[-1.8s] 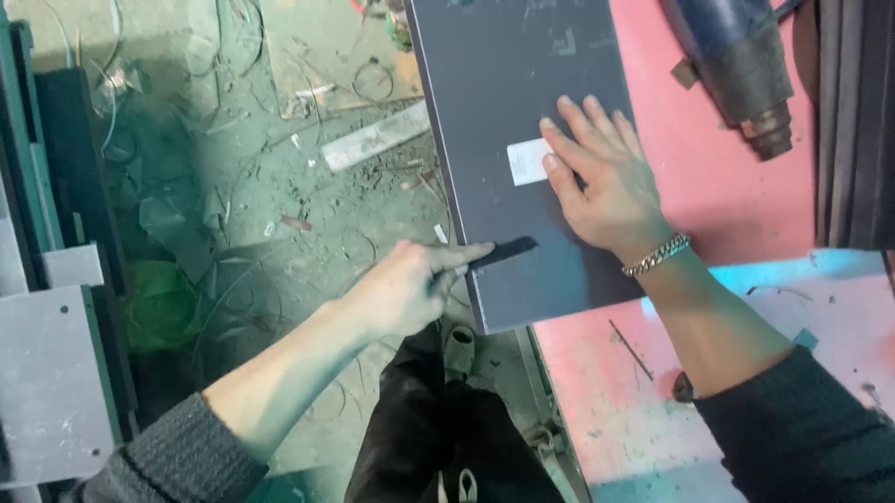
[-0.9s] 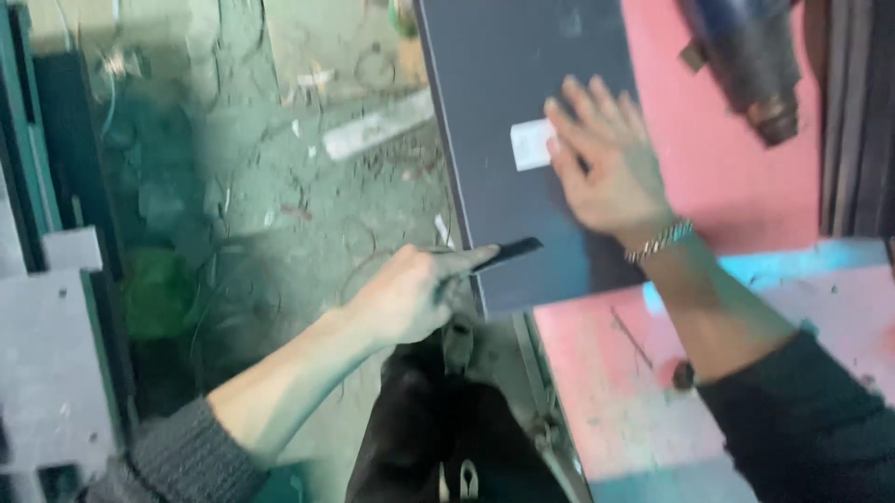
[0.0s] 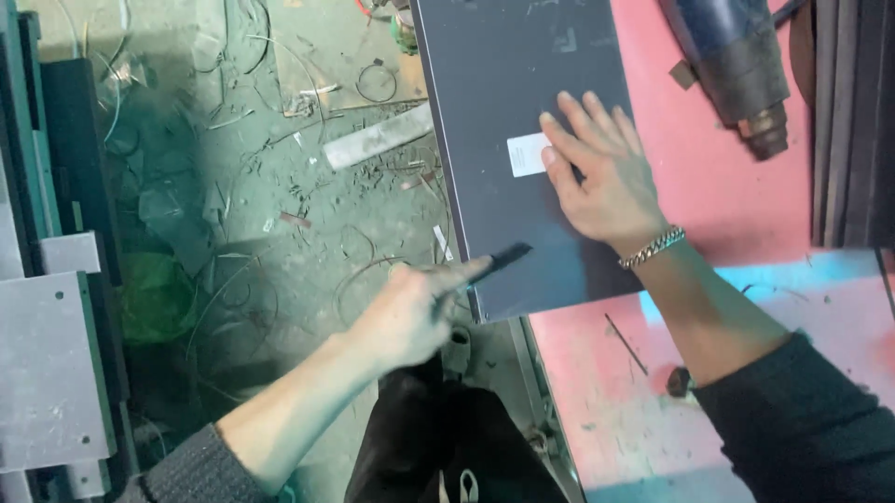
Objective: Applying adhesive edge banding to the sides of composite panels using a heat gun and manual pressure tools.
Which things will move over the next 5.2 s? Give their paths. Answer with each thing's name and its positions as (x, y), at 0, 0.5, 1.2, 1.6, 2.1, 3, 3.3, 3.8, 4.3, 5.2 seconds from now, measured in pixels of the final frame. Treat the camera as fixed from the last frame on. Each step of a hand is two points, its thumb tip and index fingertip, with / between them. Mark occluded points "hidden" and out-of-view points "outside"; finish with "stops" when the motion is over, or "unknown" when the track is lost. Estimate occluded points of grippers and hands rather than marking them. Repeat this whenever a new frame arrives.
dark gray panel with white label and two round hinge holes: (524, 142) (526, 144) (558, 157) (549, 144) (594, 79) (769, 60) outside outside (639, 8) (569, 167)
flat black scraper blade: (498, 261) (474, 346) (575, 294) (720, 267) (755, 288) (755, 288) (755, 288) (755, 288) (755, 288) (522, 395)
left hand: (445, 306)/(487, 260) (444, 383)/(455, 333) (553, 353)/(559, 325) (501, 147)/(518, 107) (522, 47)/(496, 113) outside outside outside (488, 37)/(583, 84) (438, 195)/(490, 219)
right hand: (551, 153)/(544, 117) (550, 163)/(542, 122) (555, 339)/(552, 352) (721, 260)/(680, 283) (513, 193)/(557, 177) (803, 319)/(787, 303) (835, 279)/(875, 294) (831, 263)/(881, 259) (710, 283)/(740, 247) (507, 386)/(519, 390)

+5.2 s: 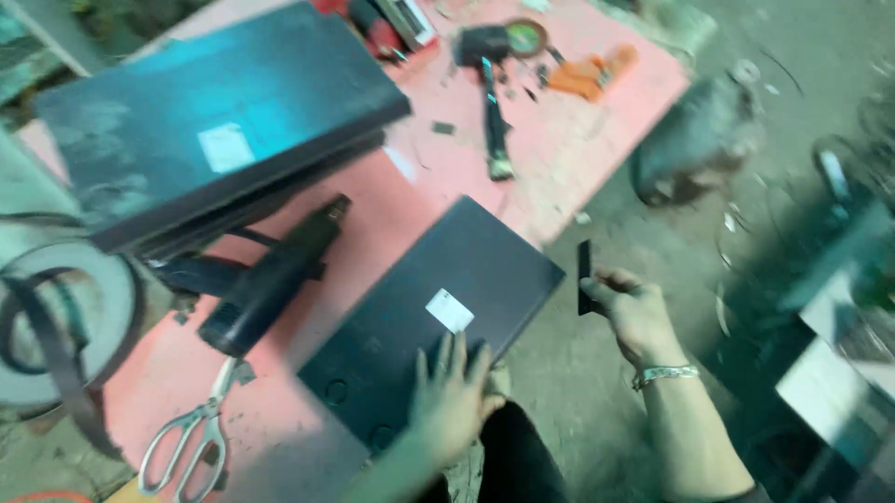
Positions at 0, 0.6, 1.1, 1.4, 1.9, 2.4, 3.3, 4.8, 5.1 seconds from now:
dark gray panel with white label and two round hinge holes: (434, 321) (449, 334) (441, 335) (440, 338) (441, 341) (455, 351) (454, 343) (451, 347) (460, 355)
flat black scraper blade: (585, 277) (558, 270) (531, 303) (492, 366) (534, 310) (574, 257) (452, 459) hidden hidden
left hand: (492, 393)/(484, 349) (458, 321)/(451, 290) (448, 312)/(450, 290) (444, 311)/(449, 288) (444, 312)/(449, 288) (443, 308)/(446, 285) (439, 305)/(445, 283) (434, 304)/(445, 282) (474, 483)/(509, 428)
right hand: (585, 287)/(580, 278) (571, 292)/(568, 275) (549, 325)/(541, 308) (498, 391)/(493, 373) outside (577, 280)/(568, 265) (470, 483)/(465, 452) outside outside

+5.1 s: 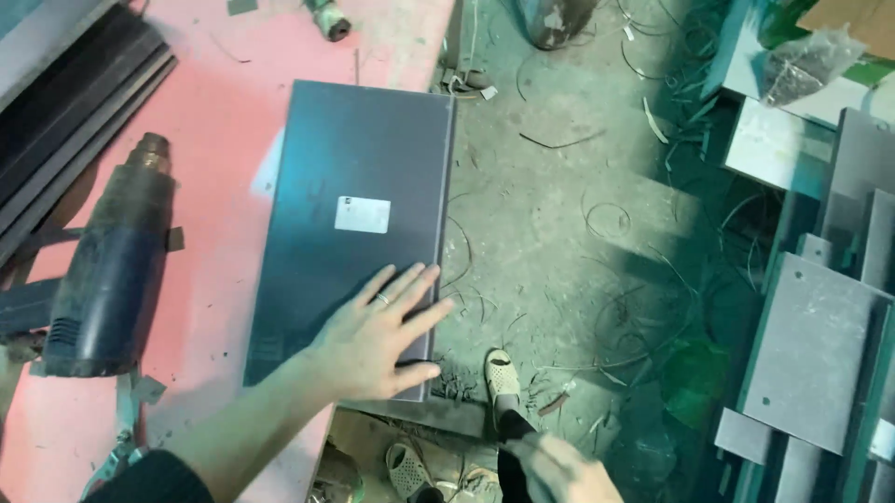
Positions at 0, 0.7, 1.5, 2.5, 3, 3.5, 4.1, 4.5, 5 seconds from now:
flat black scraper blade: hidden (470, 135) (440, 92) (443, 164) (444, 285) (440, 196) (436, 99) (443, 163) (436, 311)
left hand: (445, 365)/(454, 292) (372, 193)/(340, 155) (371, 190)/(355, 155) (372, 188)/(356, 149) (369, 182)/(354, 144) stops
right hand: (526, 467)/(508, 445) (482, 144)/(470, 123) (442, 99)/(431, 85) (448, 166)/(434, 159) (464, 296)/(438, 284) (485, 425)/(489, 432) (442, 106)/(431, 95) (450, 169)/(431, 157) (466, 320)/(437, 309)

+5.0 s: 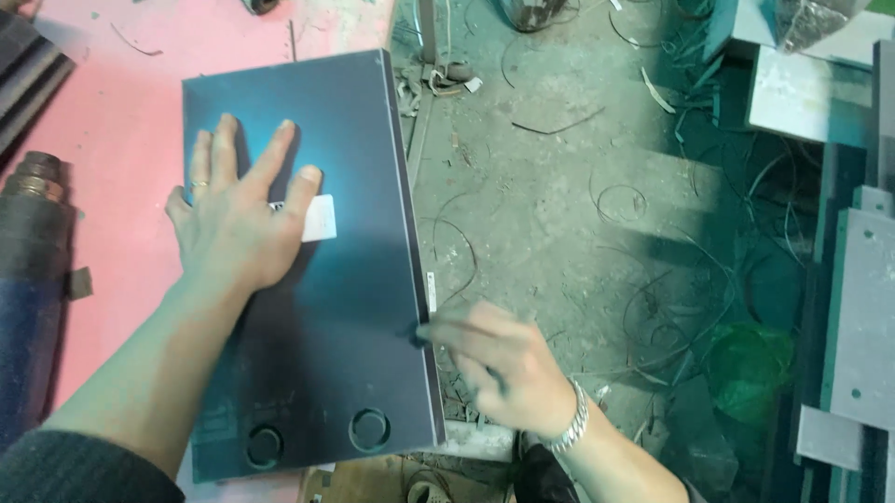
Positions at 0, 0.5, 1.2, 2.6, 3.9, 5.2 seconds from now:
flat black scraper blade: (424, 334) (495, 394) (441, 336) (413, 176) (440, 384) hidden
left hand: (310, 168)/(288, 126) (305, 165)/(283, 120) (306, 167)/(287, 124) (306, 170)/(290, 125) (298, 167)/(281, 125) (285, 221)/(261, 186)
right hand: (466, 342)/(425, 331) (501, 400)/(507, 364) (439, 337)/(439, 367) (418, 176)/(394, 169) (439, 381)/(455, 411) (434, 402)/(442, 410)

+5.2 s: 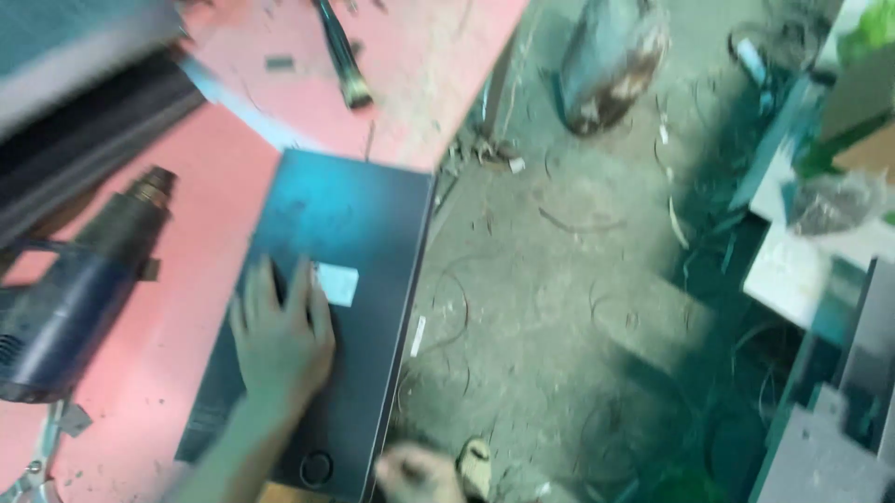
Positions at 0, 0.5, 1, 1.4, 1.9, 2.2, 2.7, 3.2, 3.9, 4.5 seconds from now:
dark gray panel with white label and two round hinge holes: (319, 319) (313, 319) (214, 255) (47, 248) (74, 221) (60, 231) (67, 230) (146, 211) (176, 186) (167, 202)
flat black scraper blade: hidden (459, 215) (416, 86) (417, 76) stops
left hand: (313, 287)/(306, 257) (381, 448)/(361, 402) outside/(162, 489) outside outside (7, 399)/outside outside (129, 339)/(82, 377) (113, 323)/(59, 358) (177, 166)/(131, 201)
right hand: (376, 461)/(380, 470) (453, 197)/(459, 185) (399, 28)/outside (16, 356)/outside (52, 355)/(43, 334) (52, 362)/(37, 336) (46, 357)/(40, 334) (173, 201)/(123, 160) (254, 83)/(235, 83) (190, 95)/(211, 86)

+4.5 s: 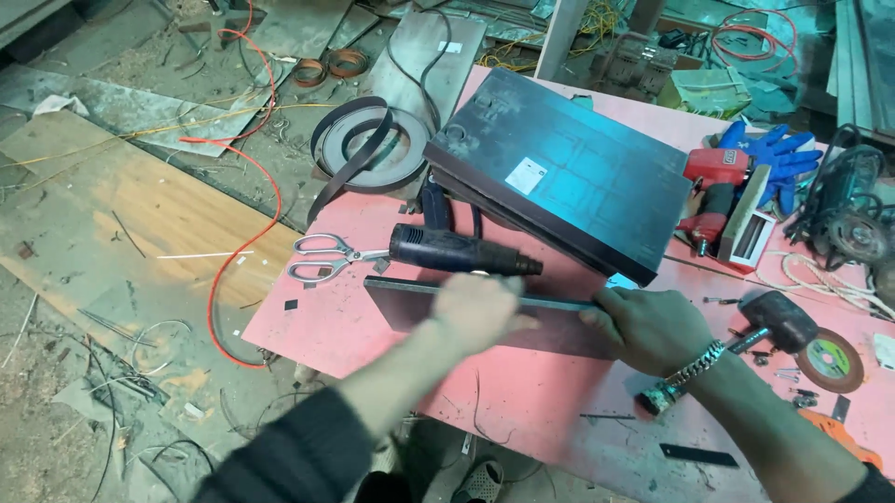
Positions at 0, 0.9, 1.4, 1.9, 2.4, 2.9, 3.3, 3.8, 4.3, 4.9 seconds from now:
dark gray panel with white label and two round hinge holes: (510, 316) (490, 399) (504, 406) (394, 411) outside hidden hidden hidden hidden hidden
left hand: (533, 325)/(506, 299) (348, 410)/(363, 383) (358, 426)/(372, 415) outside/(244, 500) outside unknown
right hand: (585, 316)/(603, 313) (593, 475)/(590, 427) (639, 458)/(638, 444) (514, 369)/(505, 338) outside unknown

